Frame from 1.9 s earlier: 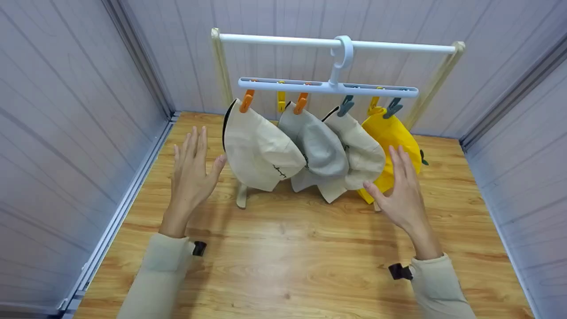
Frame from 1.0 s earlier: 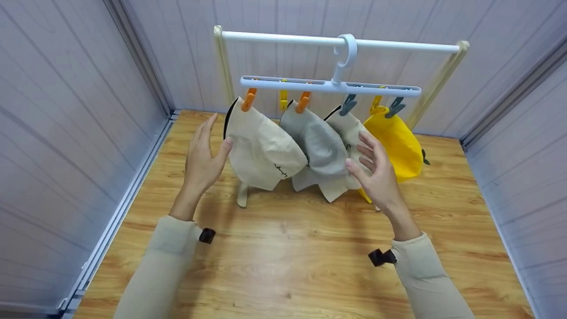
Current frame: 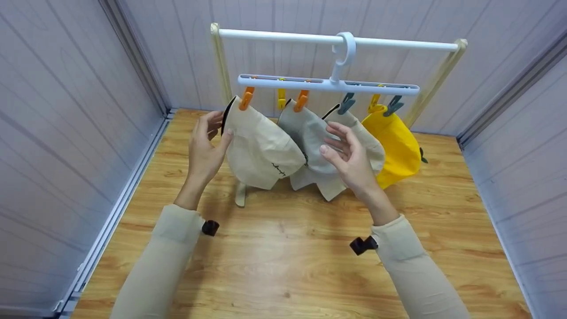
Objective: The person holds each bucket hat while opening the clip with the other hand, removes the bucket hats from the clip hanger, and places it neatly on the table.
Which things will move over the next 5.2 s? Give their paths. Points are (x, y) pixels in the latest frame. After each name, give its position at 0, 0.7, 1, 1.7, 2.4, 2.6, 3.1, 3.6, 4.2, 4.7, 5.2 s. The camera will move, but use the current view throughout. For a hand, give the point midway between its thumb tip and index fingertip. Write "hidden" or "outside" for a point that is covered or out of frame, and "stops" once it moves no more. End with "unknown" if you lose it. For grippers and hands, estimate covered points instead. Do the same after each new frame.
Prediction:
right hand: (323, 135) (312, 134) (306, 130) (283, 115) (258, 108) (255, 105) (247, 97) (244, 94) stops

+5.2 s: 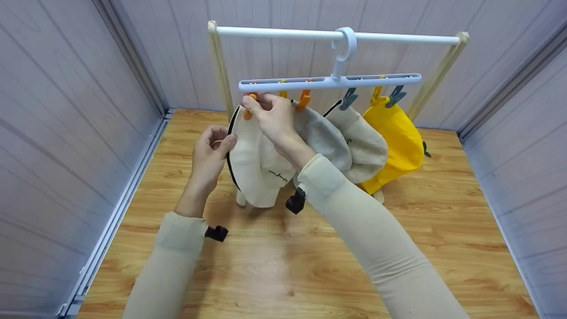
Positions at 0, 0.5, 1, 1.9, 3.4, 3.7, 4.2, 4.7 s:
cream bucket hat with black trim and script lettering: (261, 159) (259, 160) (258, 159) (255, 166) (251, 170) stops
left hand: (230, 133) (229, 133) (229, 131) (222, 140) (216, 145) stops

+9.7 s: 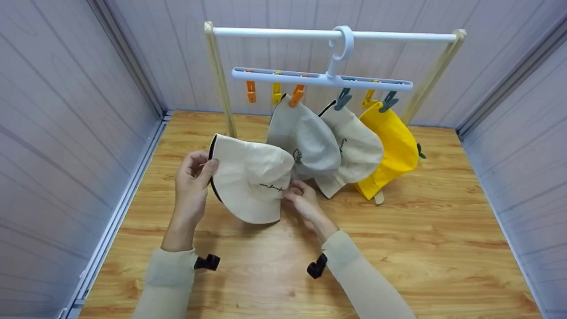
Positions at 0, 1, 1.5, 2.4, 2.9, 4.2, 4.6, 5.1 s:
cream bucket hat with black trim and script lettering: (249, 176) (233, 185) (220, 189) (209, 194) (203, 195) (192, 196) (193, 198) (198, 199)
left hand: (211, 157) (183, 172) (169, 182) (157, 194) (150, 194) (142, 210) (142, 211) (138, 206)
right hand: (282, 186) (278, 182) (267, 182) (247, 184) (239, 187) (226, 191) (237, 187) (248, 178)

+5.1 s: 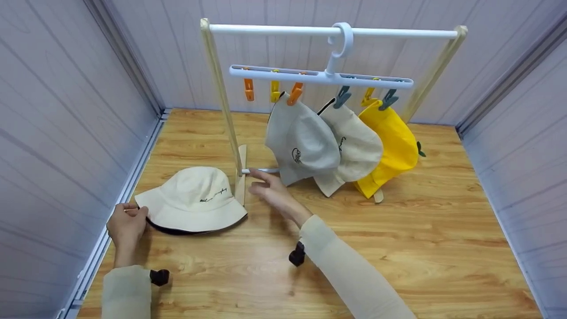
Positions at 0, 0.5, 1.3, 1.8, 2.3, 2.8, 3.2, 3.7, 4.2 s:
cream bucket hat with black trim and script lettering: (194, 200) (175, 197) stops
left hand: (136, 205) (148, 184) (175, 155) (198, 144) (227, 135) (248, 126) (259, 122) (267, 117) (269, 115)
right hand: (247, 177) (264, 168) (287, 146) (308, 129) (323, 118) (328, 114) stops

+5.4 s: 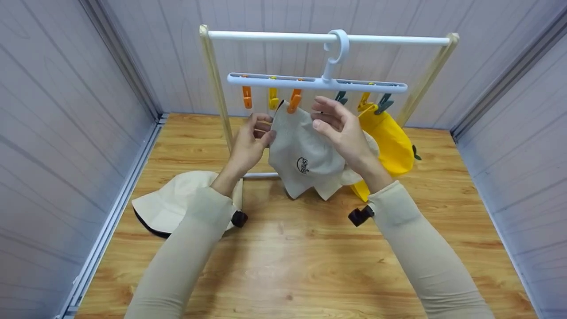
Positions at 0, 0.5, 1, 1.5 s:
right hand: (313, 109) (303, 102) (295, 97) (288, 95)

